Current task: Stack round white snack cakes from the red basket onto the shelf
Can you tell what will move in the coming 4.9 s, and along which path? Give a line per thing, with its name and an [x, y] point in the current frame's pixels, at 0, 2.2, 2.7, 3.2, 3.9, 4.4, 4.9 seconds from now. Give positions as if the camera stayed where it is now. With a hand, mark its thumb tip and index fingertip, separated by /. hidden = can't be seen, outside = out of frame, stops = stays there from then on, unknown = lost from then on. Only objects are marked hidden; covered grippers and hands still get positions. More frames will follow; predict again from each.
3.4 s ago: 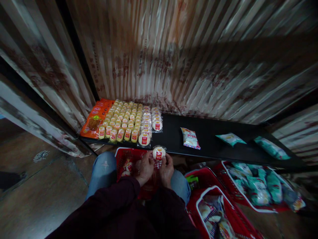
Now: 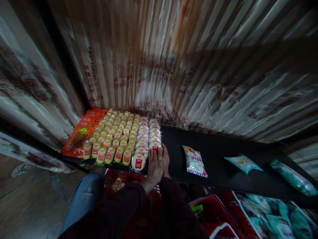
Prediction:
round white snack cake with red label: hidden hidden hidden [133, 192] [127, 198] [126, 202] [128, 204]
left hand: [160, 160]/[159, 150] [130, 199]/[131, 192] unknown

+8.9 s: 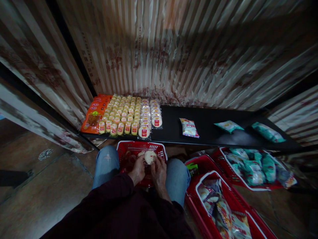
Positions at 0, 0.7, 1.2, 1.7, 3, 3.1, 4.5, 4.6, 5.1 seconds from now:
round white snack cake with red label: [150, 157] [152, 156] [154, 157] [158, 149] [160, 131] [160, 131] [158, 128] stops
left hand: [147, 154]/[148, 155] [147, 154]/[148, 157] [153, 160]/[152, 157] [155, 155]/[155, 149] [159, 140]/[160, 132] [160, 140]/[160, 132] [155, 146]/[159, 135] [155, 146]/[160, 134] [152, 143]/[157, 135]
right hand: [154, 163]/[153, 157] [150, 161]/[153, 154] [159, 158]/[154, 158] [164, 150]/[162, 148] [166, 132]/[165, 132] [165, 132]/[165, 131] [163, 125]/[165, 123] [162, 124]/[164, 122] [162, 128]/[166, 123]

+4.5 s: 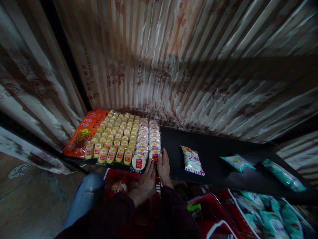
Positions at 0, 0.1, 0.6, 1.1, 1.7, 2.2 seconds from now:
left hand: [150, 180]/[156, 165] [150, 182]/[157, 164] [147, 178]/[154, 168] [145, 173]/[146, 159] [144, 172]/[146, 158] [143, 174]/[146, 162]
right hand: [161, 155]/[163, 150] [160, 153]/[162, 149] [159, 159]/[165, 152] [151, 159]/[155, 151] [151, 159]/[155, 150] [151, 161]/[154, 153]

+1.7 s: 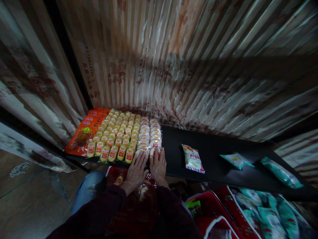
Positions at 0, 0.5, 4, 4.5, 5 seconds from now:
small yellow wrapped cake: [119, 181] [119, 181] hidden hidden [126, 206]

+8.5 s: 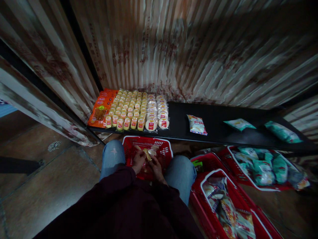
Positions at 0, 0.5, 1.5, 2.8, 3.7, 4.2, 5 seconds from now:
small yellow wrapped cake: [147, 155] [148, 153] [146, 156] [145, 150] [135, 127] [134, 124] [135, 121]
left hand: [146, 155]/[145, 153] [147, 157]/[147, 154] [146, 158]/[144, 158] [142, 152]/[142, 151] [132, 133]/[132, 127] [132, 132]/[133, 125] [133, 132]/[135, 124]
right hand: [148, 160]/[149, 156] [147, 160]/[147, 156] [147, 160]/[149, 155] [146, 154]/[145, 151] [136, 132]/[138, 127] [137, 129]/[138, 123] [137, 127]/[141, 119]

